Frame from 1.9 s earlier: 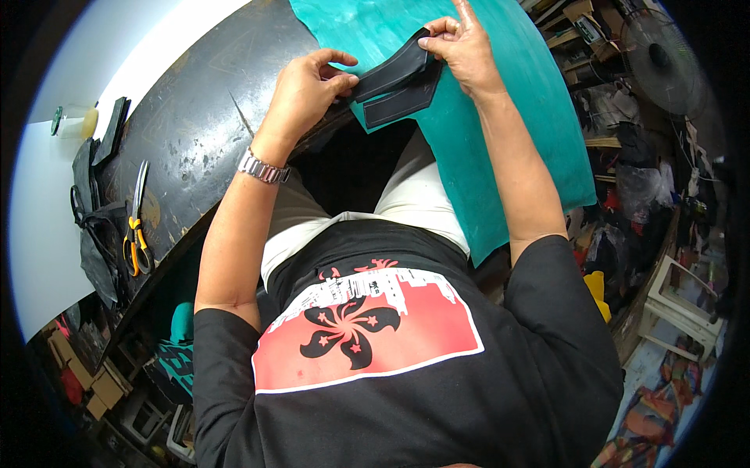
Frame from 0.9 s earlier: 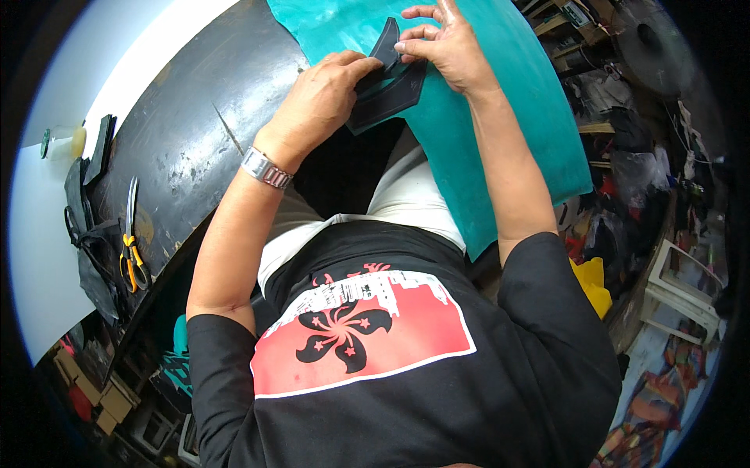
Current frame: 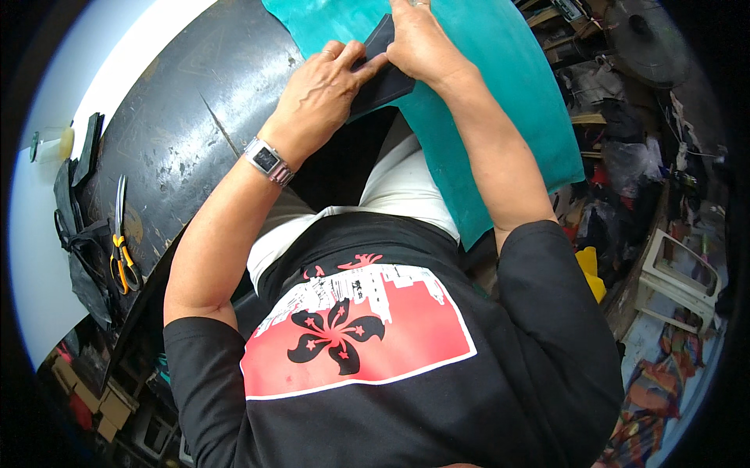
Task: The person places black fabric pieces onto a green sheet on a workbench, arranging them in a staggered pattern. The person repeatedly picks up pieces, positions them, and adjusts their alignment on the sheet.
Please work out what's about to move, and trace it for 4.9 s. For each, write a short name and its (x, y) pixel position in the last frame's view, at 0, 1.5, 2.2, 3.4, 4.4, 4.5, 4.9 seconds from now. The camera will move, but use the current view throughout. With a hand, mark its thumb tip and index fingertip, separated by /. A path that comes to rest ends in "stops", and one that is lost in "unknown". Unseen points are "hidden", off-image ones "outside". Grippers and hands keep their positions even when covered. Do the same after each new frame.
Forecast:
curved black fabric piece: hidden hidden hidden hidden (129, 110) (118, 114) (50, 171)
stack of black fabric pieces: (88, 149) (88, 149) (88, 149) (92, 136) (148, 120) stops
left hand: (348, 81)/(386, 51) (394, 47)/(401, 22) (211, 126)/(204, 98) (100, 135)/(84, 133) (133, 108)/(134, 109) (120, 114)/(122, 113) (49, 177)/(50, 174)
right hand: (384, 46)/outside (418, 25)/outside (364, 28)/outside (276, 31)/outside (167, 105)/(128, 70) (159, 109)/(119, 80) (147, 110)/(134, 44)

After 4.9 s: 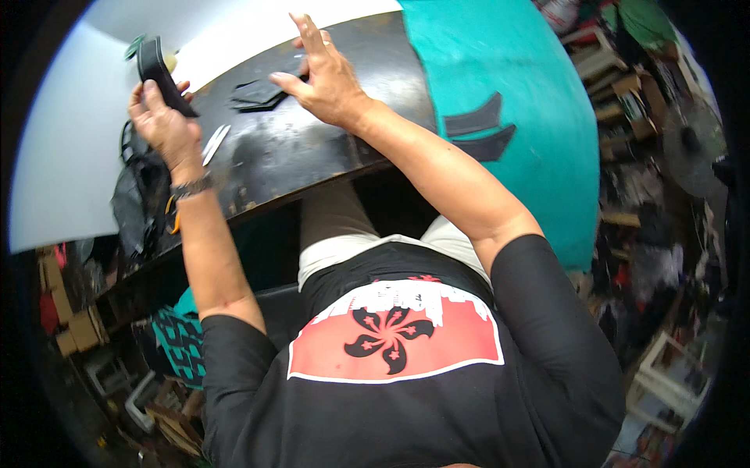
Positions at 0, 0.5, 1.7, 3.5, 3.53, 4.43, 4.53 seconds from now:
curved black fabric piece: (158, 76) (460, 84) stops
curved black fabric piece: hidden hidden hidden (260, 99) (260, 98) (434, 21) (448, 46)
stack of black fabric pieces: (262, 94) (262, 94) (262, 94) (267, 109) (267, 108) (282, 80) (271, 86)
left hand: (150, 82)/(149, 81) (450, 85)/(448, 72) (437, 95)/(442, 69) (254, 114)/(242, 90) (256, 115)/(243, 91) (284, 75)/(273, 65) (329, 59)/(320, 48)
right hand: (280, 79)/(296, 15) (483, 68)/(510, 22) (483, 77)/(508, 33) (279, 94)/(225, 76) (280, 94)/(226, 74) (429, 5)/outside (448, 31)/outside

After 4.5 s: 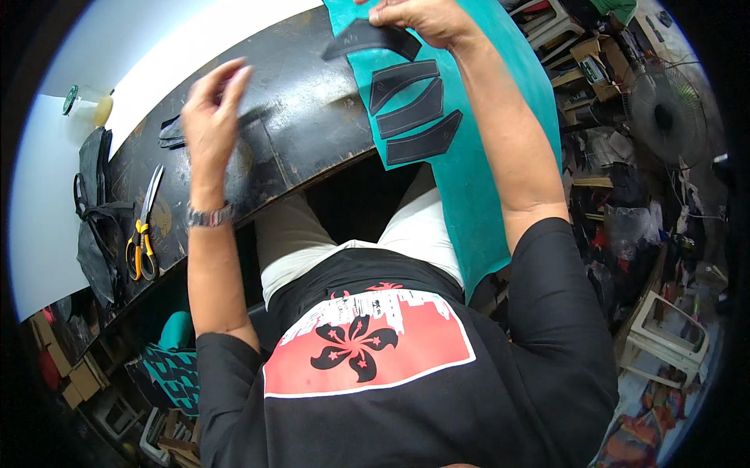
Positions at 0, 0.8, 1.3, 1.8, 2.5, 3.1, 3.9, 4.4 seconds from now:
curved black fabric piece: (370, 37) (383, 50) (385, 51) (387, 52) stops
left hand: (246, 77)/(238, 65) (358, 57)/(349, 42) (361, 57)/(347, 39) (360, 58)/(346, 39) (363, 59)/(348, 41) (360, 62)/(346, 34) (372, 93)/(363, 66) (417, 90)/(418, 66)
right hand: (370, 20)/outside (406, 44)/outside (411, 45)/outside (413, 46)/outside (417, 48)/outside (424, 49)/outside (401, 1)/outside (429, 57)/outside

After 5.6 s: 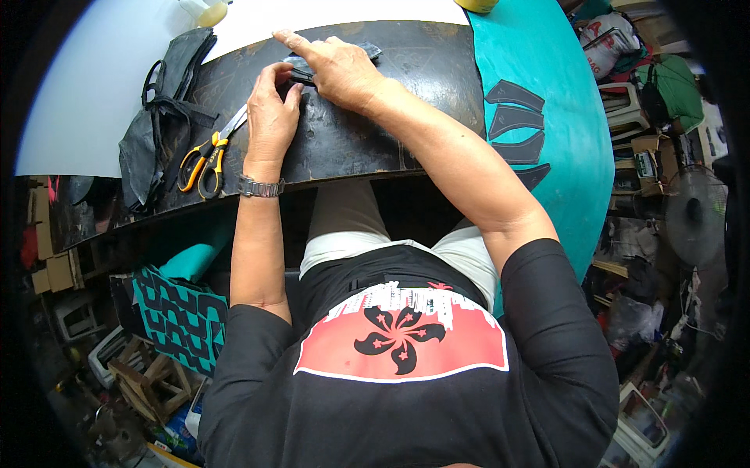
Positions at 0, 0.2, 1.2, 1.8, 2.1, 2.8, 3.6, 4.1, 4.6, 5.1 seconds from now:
curved black fabric piece: (300, 63) (303, 64) (489, 33) (515, 94) (525, 94) (524, 60) (497, 54) (492, 57) (488, 55) (551, 78)
stack of black fabric pieces: (304, 76) (303, 77) (337, 66) stops
left hand: (299, 84)/(290, 67) (304, 80)/(289, 59) (321, 70)/(311, 61) (500, 76)/(495, 69) (506, 77)/(497, 72) (516, 82)/(509, 75) (490, 54)/(484, 53) (485, 62)/(478, 65) (482, 78)/(483, 71) (498, 61)/(482, 70)
right hand: (312, 66)/(277, 29) (317, 70)/(292, 25) (519, 22)/(545, 1) (516, 81)/(519, 37) (526, 81)/(535, 30) (544, 51)/(565, 33) (523, 59)/(546, 57) (510, 54)/(544, 50) (517, 49)/(529, 44) (570, 67)/(569, 28)

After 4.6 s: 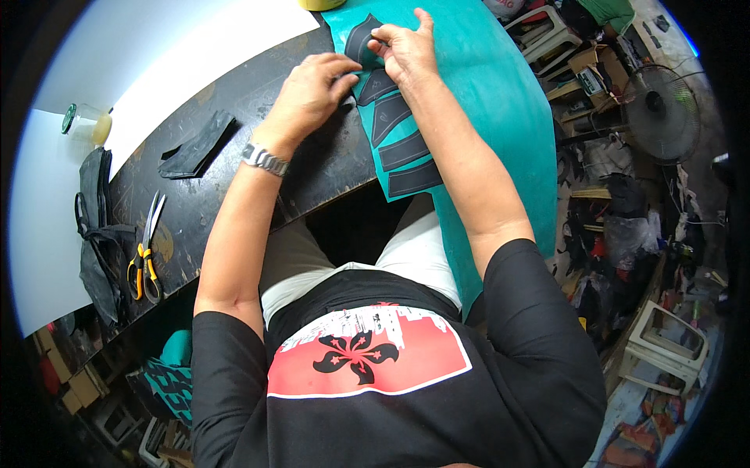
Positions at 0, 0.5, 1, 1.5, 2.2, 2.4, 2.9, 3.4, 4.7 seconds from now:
curved black fabric piece: (363, 42) (426, 41) (379, 46) (380, 60) stops
left hand: (348, 78)/(350, 68) (357, 52)/(351, 66) (355, 56)/(353, 51) (354, 68)/(341, 50) (359, 71)/(344, 52) (358, 71)/(345, 52) (356, 68)/(341, 49) (357, 66)/(344, 47) (356, 66)/(362, 55)
right hand: (389, 22)/(404, 10) (438, 19)/outside (412, 52)/(417, 9) (404, 58)/(426, 11) (409, 57)/(427, 15) (409, 56)/(423, 16) (412, 54)/(427, 14) (418, 57)/(430, 15) (423, 55)/(429, 16)

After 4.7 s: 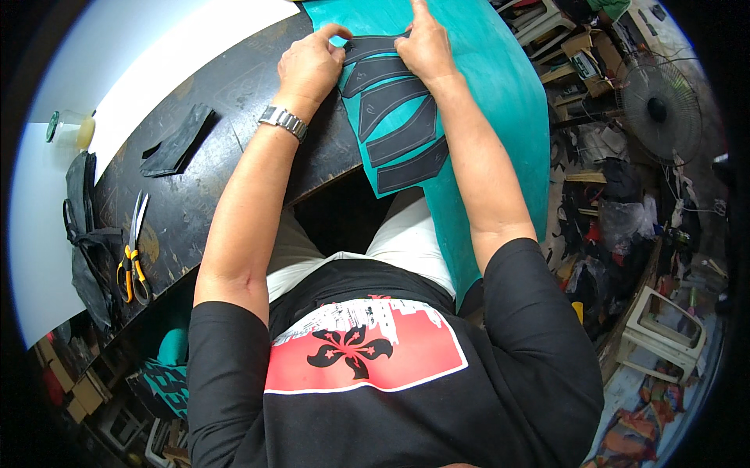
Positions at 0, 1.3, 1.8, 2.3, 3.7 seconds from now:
curved black fabric piece: hidden hidden hidden (174, 146) (355, 29)
stack of black fabric pieces: (178, 143) (178, 143) (178, 143) (173, 160) (179, 147)
left hand: (339, 51)/(345, 39) (282, 109)/(281, 84) (168, 158)/(147, 142) (188, 161)/(145, 140) (329, 36)/(320, 20)
right hand: (409, 36)/outside (342, 67)/(338, 19) (216, 117)/(175, 81) (189, 126)/(143, 114) (368, 18)/outside

